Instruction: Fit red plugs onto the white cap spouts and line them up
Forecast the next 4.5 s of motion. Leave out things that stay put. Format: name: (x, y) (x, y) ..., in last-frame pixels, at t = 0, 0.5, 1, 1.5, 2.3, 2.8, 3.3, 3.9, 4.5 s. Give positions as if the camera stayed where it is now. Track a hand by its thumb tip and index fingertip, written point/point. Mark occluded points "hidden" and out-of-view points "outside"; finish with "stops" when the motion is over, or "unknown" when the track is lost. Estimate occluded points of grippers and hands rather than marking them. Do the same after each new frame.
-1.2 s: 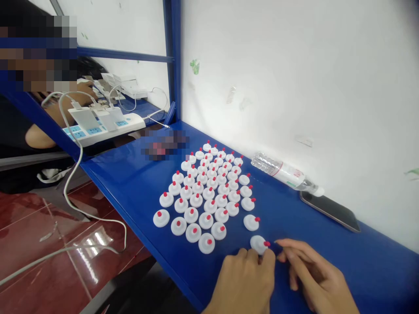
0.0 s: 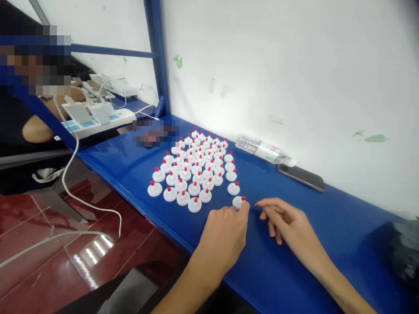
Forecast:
left hand: (237, 218)/(244, 213) (248, 223)/(241, 211) (246, 223)/(239, 208) (245, 220)/(238, 206) (243, 215)/(245, 212) stops
right hand: (263, 205)/(255, 203) (271, 200)/(261, 197) (272, 195)/(270, 187) (280, 197)/(270, 193) (279, 200)/(270, 195) (277, 199)/(269, 197) stops

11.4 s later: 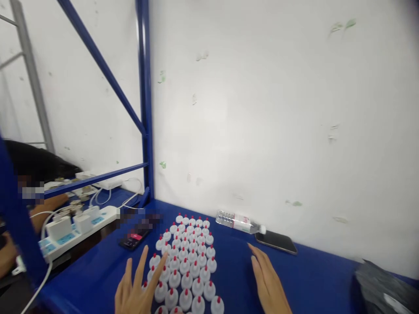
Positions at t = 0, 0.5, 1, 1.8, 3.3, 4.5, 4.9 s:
white spout cap: hidden hidden hidden hidden (292, 283) (281, 278) (282, 279)
right hand: (255, 259)/(250, 246) (254, 259)/(247, 245) (212, 303)/(205, 277) (257, 256)/(258, 263) (291, 234)/(276, 245) (278, 261)/(284, 274) (285, 244)/(284, 248)

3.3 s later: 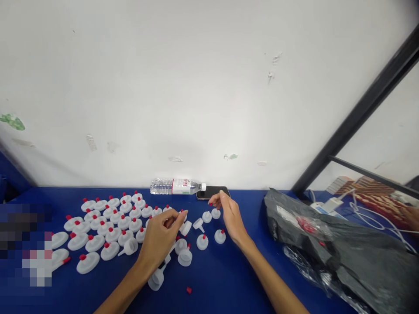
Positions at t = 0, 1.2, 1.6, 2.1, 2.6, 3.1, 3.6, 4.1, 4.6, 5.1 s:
white spout cap: (220, 236) (212, 231) stops
white spout cap: (186, 229) (186, 229) (186, 229) (186, 229) (186, 229) (178, 225) stops
left hand: (187, 211)/(175, 230) (182, 207)/(176, 225) (187, 211)/(173, 228) (190, 215)/(173, 226) (190, 215)/(174, 229) (177, 204)/(174, 224) stops
right hand: (223, 191)/(209, 204) (208, 222)/(214, 228) (218, 200)/(217, 203) (216, 206)/(216, 210) (218, 203)/(225, 215) (218, 209)/(221, 213) (217, 206)/(224, 220) (217, 213)/(222, 227) (213, 210)/(225, 227) (221, 201)/(226, 214)

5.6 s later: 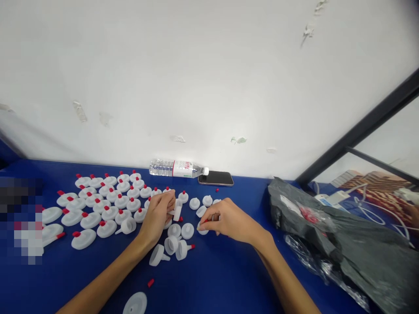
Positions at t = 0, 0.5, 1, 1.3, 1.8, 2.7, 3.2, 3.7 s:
white spout cap: (177, 209) (177, 210) (175, 211) (172, 207) (169, 200) hidden hidden hidden
white spout cap with red plug: hidden hidden hidden (172, 222) (185, 216) (182, 219) (182, 219) hidden
left hand: (177, 187)/(175, 204) (177, 187)/(176, 204) (174, 186)/(172, 203) (167, 181)/(164, 202) (164, 181)/(161, 201) (181, 190)/(193, 210) (189, 189)/(190, 180) (196, 189)/(191, 187)
right hand: (198, 228)/(201, 233) (202, 220)/(202, 224) (207, 199)/(203, 200) (183, 221)/(188, 205) (182, 222)/(186, 212) (207, 196)/(202, 198) (211, 193)/(207, 199) (214, 191)/(211, 199)

